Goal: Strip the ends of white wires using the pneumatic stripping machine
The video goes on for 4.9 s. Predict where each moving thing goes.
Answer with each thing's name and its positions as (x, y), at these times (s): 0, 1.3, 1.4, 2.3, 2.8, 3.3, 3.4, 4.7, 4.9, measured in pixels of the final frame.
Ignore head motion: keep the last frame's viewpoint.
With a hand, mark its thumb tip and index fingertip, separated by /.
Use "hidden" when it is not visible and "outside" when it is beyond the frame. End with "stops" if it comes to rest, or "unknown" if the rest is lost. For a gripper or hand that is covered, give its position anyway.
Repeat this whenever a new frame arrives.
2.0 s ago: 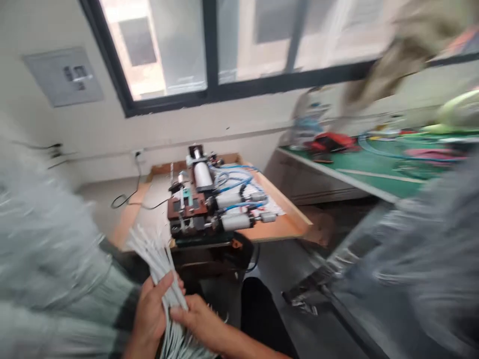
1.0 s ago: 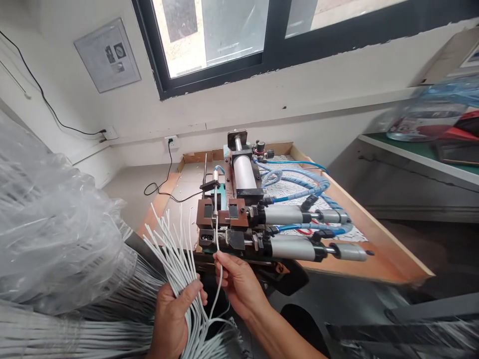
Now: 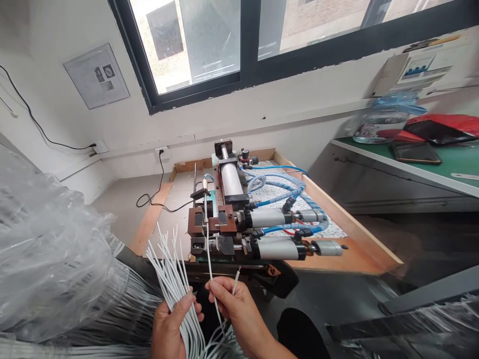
bundle of white wires: (184, 311) (191, 301) (191, 300) (181, 301) (182, 326) (181, 345) (181, 342) (190, 318) (191, 316)
left hand: (193, 292)/(191, 290) (198, 280)/(198, 280) (200, 280)/(201, 279) (184, 276)/(185, 284) (187, 281)/(187, 286) (177, 281)/(179, 285) (177, 281)/(182, 281) (194, 290)/(195, 290) (197, 290)/(201, 296)
right hand: (210, 280)/(205, 291) (203, 262)/(198, 271) (199, 268)/(196, 277) (209, 263)/(205, 275) (210, 325)/(208, 350) (209, 352)/outside (208, 343)/outside (199, 282)/(198, 281) (197, 278)/(197, 293)

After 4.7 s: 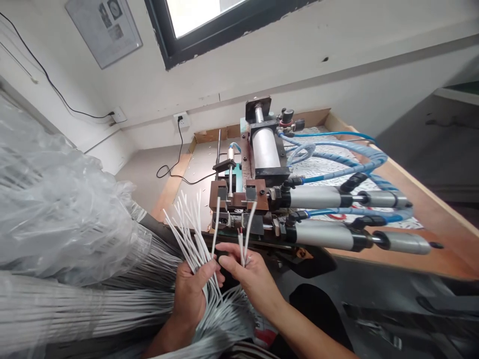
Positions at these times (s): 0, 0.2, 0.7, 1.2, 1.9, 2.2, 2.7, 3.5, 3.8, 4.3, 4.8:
bundle of white wires: (210, 287) (210, 286) (205, 281) (209, 282) (204, 279) (203, 281) (203, 282) (200, 273) (204, 275) (201, 273) (206, 273)
left hand: (213, 262)/(215, 261) (217, 262)/(220, 269) (208, 256)/(209, 252) (218, 266)/(217, 265) (211, 260)/(211, 258) (212, 263)/(210, 261) (207, 260)/(208, 259) (204, 250)/(205, 248) (213, 257)/(212, 257) (207, 250)/(205, 251) (211, 248)/(210, 242)
right hand: (220, 256)/(217, 254) (218, 253)/(217, 266) (229, 246)/(226, 252) (223, 242)/(218, 249) (234, 266)/(228, 270) (235, 261)/(226, 261) (237, 281)/(238, 283) (231, 236)/(226, 240) (222, 241)/(215, 249) (231, 241)/(224, 249) (215, 259)/(211, 262)

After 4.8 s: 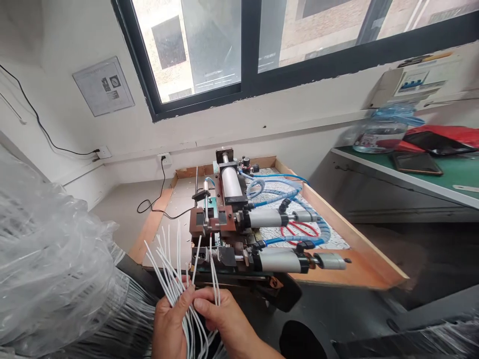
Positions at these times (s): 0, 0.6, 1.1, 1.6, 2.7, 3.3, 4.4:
left hand: (193, 287)/(192, 281) (186, 279)/(189, 282) (189, 277)/(193, 282) (192, 280)/(192, 273) (182, 284)/(182, 283) (189, 286)/(190, 283) (194, 290)/(191, 290)
right hand: (197, 298)/(194, 304) (210, 283)/(206, 289) (201, 299)/(201, 306) (211, 270)/(212, 281) (209, 275)/(208, 283) (194, 291)/(191, 299) (198, 288)/(194, 293)

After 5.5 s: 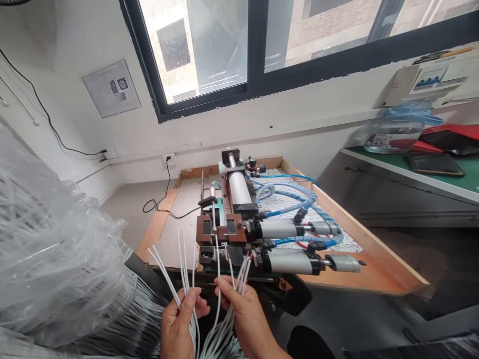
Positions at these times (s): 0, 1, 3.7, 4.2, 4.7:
bundle of white wires: (204, 321) (209, 325) (216, 321) (225, 326) (224, 326)
left hand: (194, 290)/(200, 292) (203, 301)/(203, 298) unknown
right hand: (218, 276)/(215, 285) (214, 275)/(211, 284) (206, 310)/(203, 316) (220, 296)/(214, 296) (215, 292)/(210, 291)

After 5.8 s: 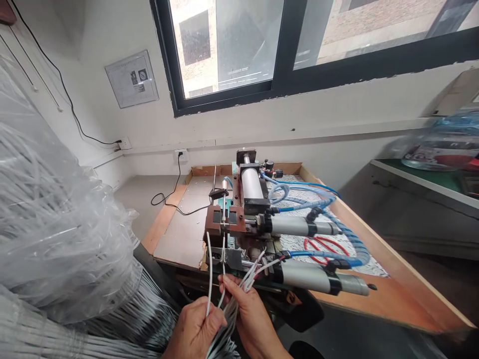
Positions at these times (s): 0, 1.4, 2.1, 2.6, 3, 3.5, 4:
bundle of white wires: (226, 321) outside outside outside (233, 335) outside outside
left hand: (219, 309)/(230, 328) (229, 341)/(233, 351) (222, 333)/(229, 345) (193, 304)/(200, 308) (196, 296)/(201, 306) outside/(256, 341) outside
right hand: (223, 277)/(219, 283) (245, 328)/(235, 346) outside (248, 337)/(234, 340) (230, 281)/(219, 286) (244, 312)/(232, 313) outside

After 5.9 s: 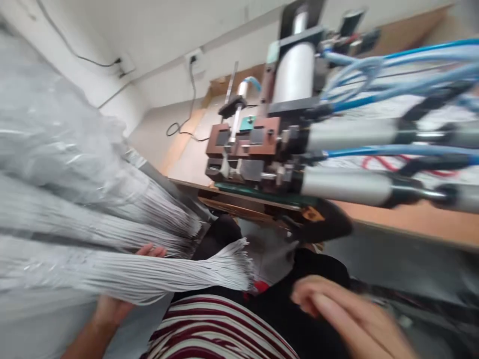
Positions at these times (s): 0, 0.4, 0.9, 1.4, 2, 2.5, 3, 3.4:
bundle of white wires: (165, 275) (158, 237) (115, 212) (136, 208) (122, 213) (114, 225) (51, 251) (54, 260)
clear plastic sheet: (52, 324) (52, 324) (52, 324) (52, 324) outside outside outside outside
left hand: (121, 254)/(150, 246) (152, 244)/(148, 219) (151, 223)/(152, 205) (126, 269)/(132, 266) (106, 325)/(118, 313) (152, 343)/(148, 356) (180, 345)/(187, 350) (109, 316)/(111, 284)
right hand: (301, 298)/(290, 304) (221, 252)/(215, 259) (185, 235)/(191, 208) (162, 231)/(160, 215) (166, 232)/(161, 218) (152, 252)/(158, 237) (95, 289)/(105, 272) (104, 291)/(115, 282)

